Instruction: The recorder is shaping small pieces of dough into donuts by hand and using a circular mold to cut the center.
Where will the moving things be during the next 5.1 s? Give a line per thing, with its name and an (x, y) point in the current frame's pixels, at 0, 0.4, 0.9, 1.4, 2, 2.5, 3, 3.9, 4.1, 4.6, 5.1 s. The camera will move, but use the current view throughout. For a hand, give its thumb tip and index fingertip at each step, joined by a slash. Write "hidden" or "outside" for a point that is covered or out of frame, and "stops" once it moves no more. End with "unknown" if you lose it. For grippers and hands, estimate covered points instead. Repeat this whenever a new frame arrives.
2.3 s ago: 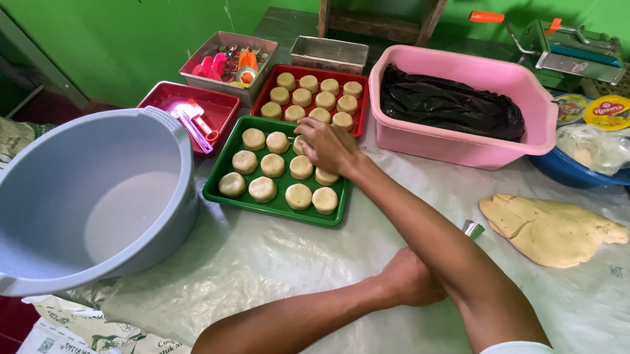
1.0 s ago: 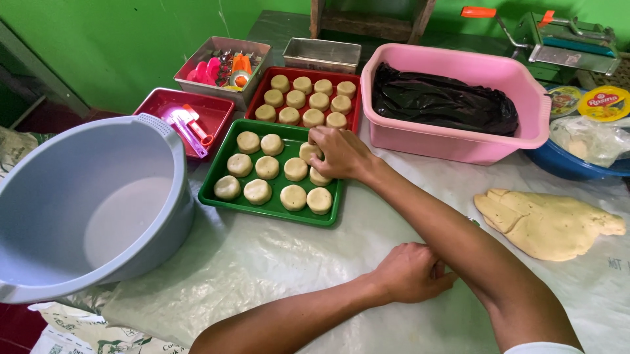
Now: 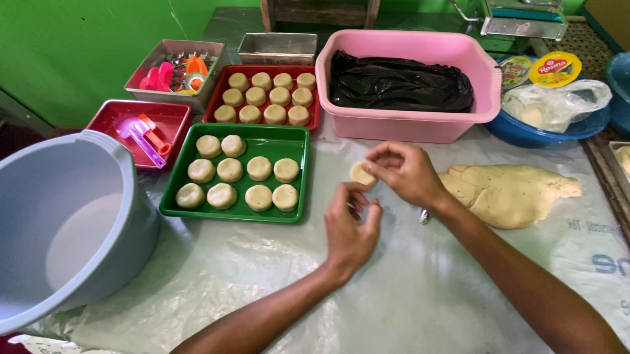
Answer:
round dough piece: (362, 174) (371, 200) (369, 201) stops
metal cone-shaped cutter: (424, 216) (426, 213) (429, 210) (422, 223) (411, 202) (409, 205) (376, 193) (378, 195) (377, 197) (374, 196) (371, 198)
left hand: (376, 205)/(370, 191) (379, 214)/(362, 182) (372, 220)/(373, 186) (374, 220)/(370, 191) (376, 208)/(381, 197) (368, 220)/(370, 188) stops
right hand: (365, 169)/(364, 157) (379, 190)/(375, 188) (433, 205)/(437, 201) (422, 219)/(424, 217) (415, 208)/(410, 191) (415, 212)/(405, 198) (384, 195)/(376, 183) (382, 199)/(374, 190) (380, 200)/(376, 194) (376, 202)/(381, 201) (376, 203)/(381, 202)

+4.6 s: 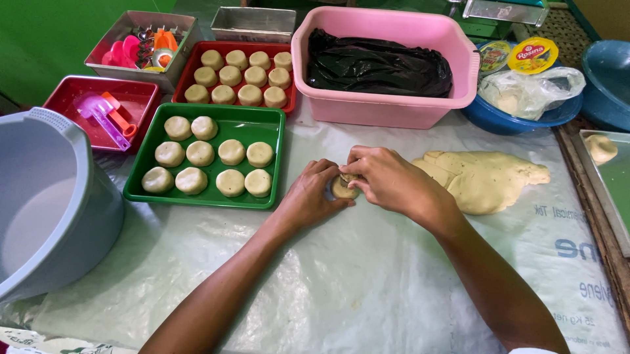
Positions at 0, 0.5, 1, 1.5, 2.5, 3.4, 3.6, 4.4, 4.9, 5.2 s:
metal cone-shaped cutter: (348, 178) (346, 180) (345, 182) (345, 179) (353, 179) (371, 160) (378, 157) (382, 163) (388, 203) (381, 207)
left hand: (349, 205)/(341, 181) (349, 206)/(341, 182) (346, 205)/(340, 181) (346, 205)/(342, 177) (349, 206)/(347, 176) (351, 207)/(355, 159) (352, 204)/(360, 164) (350, 204)/(357, 166) (355, 200)/(360, 172) (345, 189)/(331, 180)
right hand: (352, 185)/(358, 184) (353, 186)/(358, 185) (350, 188)/(354, 188) (347, 185)/(353, 181) (349, 187)/(359, 177) (370, 166)/(384, 157) (377, 163)/(390, 153) (377, 168)/(389, 162) (383, 196)/(386, 194) (373, 193)/(374, 187)

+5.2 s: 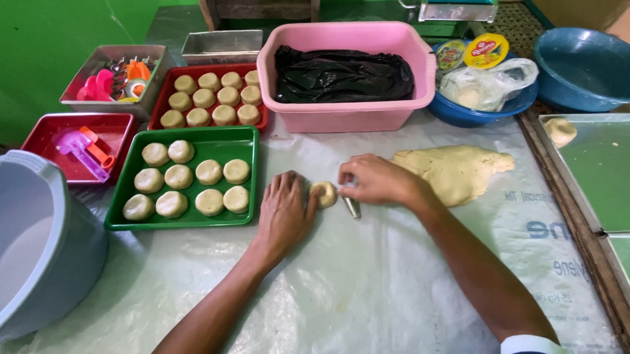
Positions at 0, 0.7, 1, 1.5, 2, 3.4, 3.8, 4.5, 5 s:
round dough piece: (323, 194) (320, 198) (320, 198) (339, 182) (496, 130) (589, 129) stops
left hand: (318, 192)/(304, 185) (320, 202)/(308, 184) (319, 203)/(306, 184) (335, 187)/(320, 162) (477, 134)/(460, 115) (571, 244)/(580, 214) (514, 252)/(528, 226) (398, 263)/(404, 253) (382, 273)/(385, 262)
right hand: (345, 192)/(346, 187) (342, 202)/(329, 190) (349, 196)/(337, 184) (347, 180)/(341, 171) (504, 121)/(495, 113) (613, 128)/(605, 126) (589, 139)/(603, 156) (353, 147)/(361, 142) (313, 146)/(321, 142)

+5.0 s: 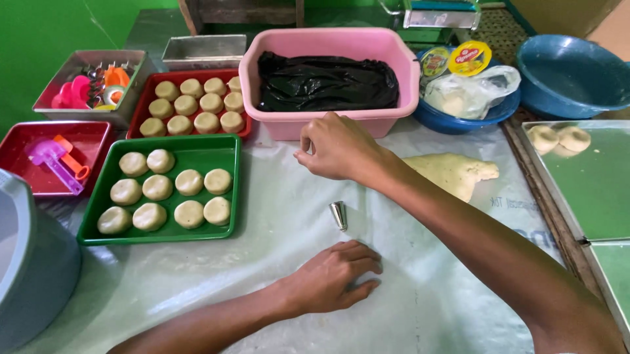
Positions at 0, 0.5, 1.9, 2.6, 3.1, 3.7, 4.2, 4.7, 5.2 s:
round dough piece: (218, 181) (218, 181) (218, 181) (222, 183) (226, 187) (324, 165) (333, 183) stops
metal cone-shaped cutter: (339, 214) (339, 214) (339, 214) (339, 214) (339, 214) (339, 214) (339, 214) (350, 203) (354, 165)
left hand: (371, 282)/(375, 270) (379, 275)/(383, 265) (373, 313)/(390, 282) (396, 309)/(404, 278) (389, 299)/(394, 285) (351, 221)/(345, 199) (338, 213)/(321, 175) (325, 204)/(312, 169) (341, 199)/(329, 156)
right hand: (302, 153)/(310, 148) (282, 148)/(289, 141) (236, 161)/(236, 158) (238, 196)/(228, 177) (232, 192)/(233, 184) (327, 166)/(321, 147) (342, 184)/(340, 171) (347, 212)/(352, 206) (357, 175)/(355, 161)

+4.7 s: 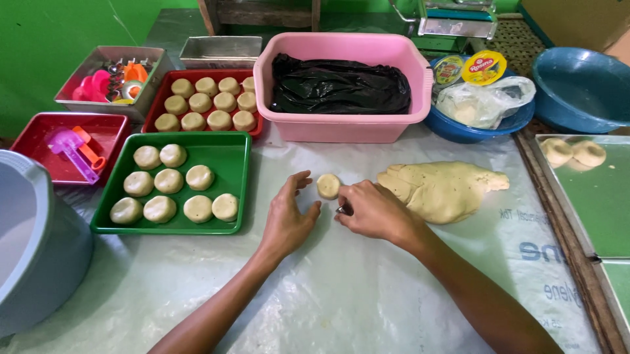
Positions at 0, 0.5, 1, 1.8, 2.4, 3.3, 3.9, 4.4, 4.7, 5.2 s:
metal cone-shaped cutter: (344, 209) (348, 172) (322, 166) (321, 174) (320, 176) (321, 177) (323, 179) (326, 174) stops
left hand: (319, 210)/(308, 174) (335, 206)/(326, 162) (333, 206)/(324, 163) (332, 203)/(321, 162) stops
right hand: (341, 219)/(346, 214) (352, 182)/(350, 168) (327, 170)/(326, 159) (330, 179)/(329, 175) (329, 181)/(325, 179) (330, 179)/(325, 177) (329, 184)/(325, 180) (325, 183)/(328, 176) (325, 186)/(319, 175) (321, 183)/(328, 175)

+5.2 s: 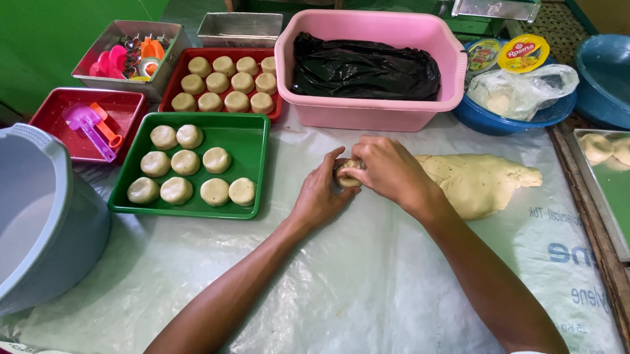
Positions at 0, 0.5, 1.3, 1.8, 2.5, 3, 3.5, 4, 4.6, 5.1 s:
round dough piece: (348, 175) (347, 175) (349, 175) (352, 177) (354, 176) (351, 177) (350, 177) (367, 161) outside outside
metal cone-shaped cutter: (355, 165) (352, 165) (353, 166) (370, 152) (378, 174) (379, 205) (377, 217) stops
left hand: (355, 193)/(344, 149) (355, 193)/(344, 148) (355, 192)/(343, 148) (355, 189)/(349, 144) (352, 189)/(359, 157) (352, 177)/(339, 160) (351, 181)/(341, 171) (358, 163)/(343, 140) (551, 223)/(561, 194) outside
right hand: (347, 173)/(355, 165) (349, 173)/(348, 163) (348, 174)/(354, 164) (373, 158)/(384, 149) (387, 171)/(398, 170) (381, 195)/(387, 200) (360, 182)/(360, 170) (371, 165)/(365, 152) outside outside

